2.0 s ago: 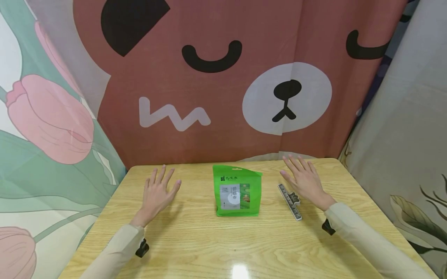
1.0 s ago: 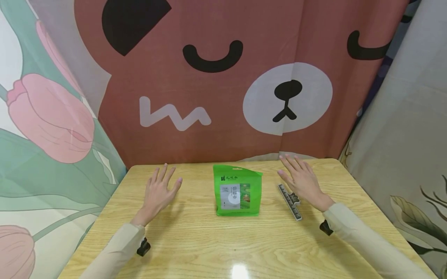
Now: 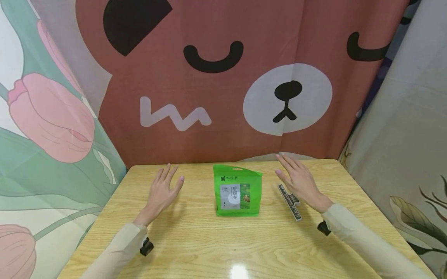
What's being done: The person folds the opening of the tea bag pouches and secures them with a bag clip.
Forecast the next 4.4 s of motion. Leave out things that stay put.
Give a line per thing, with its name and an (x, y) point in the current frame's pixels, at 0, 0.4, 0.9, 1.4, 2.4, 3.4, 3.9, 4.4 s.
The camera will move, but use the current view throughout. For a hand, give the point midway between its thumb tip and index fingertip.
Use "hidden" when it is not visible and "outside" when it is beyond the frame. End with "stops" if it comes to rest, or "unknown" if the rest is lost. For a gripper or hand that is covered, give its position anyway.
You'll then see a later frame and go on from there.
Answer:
left hand: (182, 172) (182, 171) (185, 170) (187, 169) (194, 166) (202, 164) (206, 163) (210, 163)
right hand: (279, 164) (277, 164) (274, 165) (272, 166) (267, 169) (260, 174) stops

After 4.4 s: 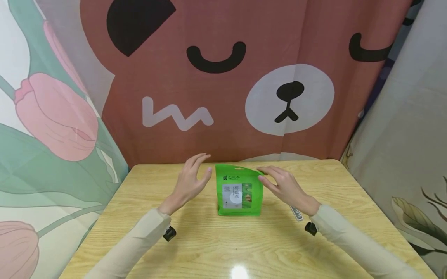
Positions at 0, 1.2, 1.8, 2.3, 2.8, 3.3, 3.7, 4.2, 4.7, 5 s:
left hand: (213, 163) (231, 162) (233, 165) (237, 166) (238, 165) (242, 165) (245, 165) (254, 167) (259, 168) (258, 167)

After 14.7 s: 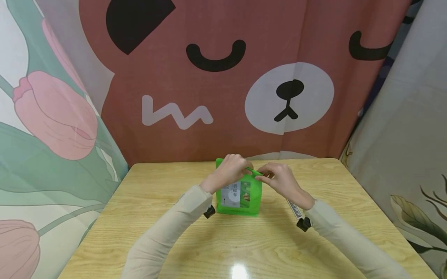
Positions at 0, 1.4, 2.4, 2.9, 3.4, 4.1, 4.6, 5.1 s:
right hand: (258, 177) (264, 179) (271, 184) (274, 186) (279, 187) (285, 190) (289, 194) (294, 197)

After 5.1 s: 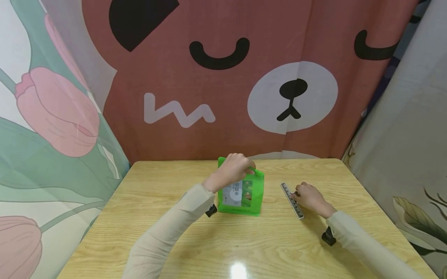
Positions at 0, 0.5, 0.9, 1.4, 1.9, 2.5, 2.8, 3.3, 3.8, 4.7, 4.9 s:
silver metal bag clip: (293, 199) (294, 199) (293, 199) (292, 198) (293, 198) (291, 194) (290, 193) (290, 191) (289, 189) (286, 186) (287, 185)
right hand: (296, 198) (297, 197) (296, 196) (294, 194) (293, 192) (292, 190) (291, 188) (290, 187) (290, 185) stops

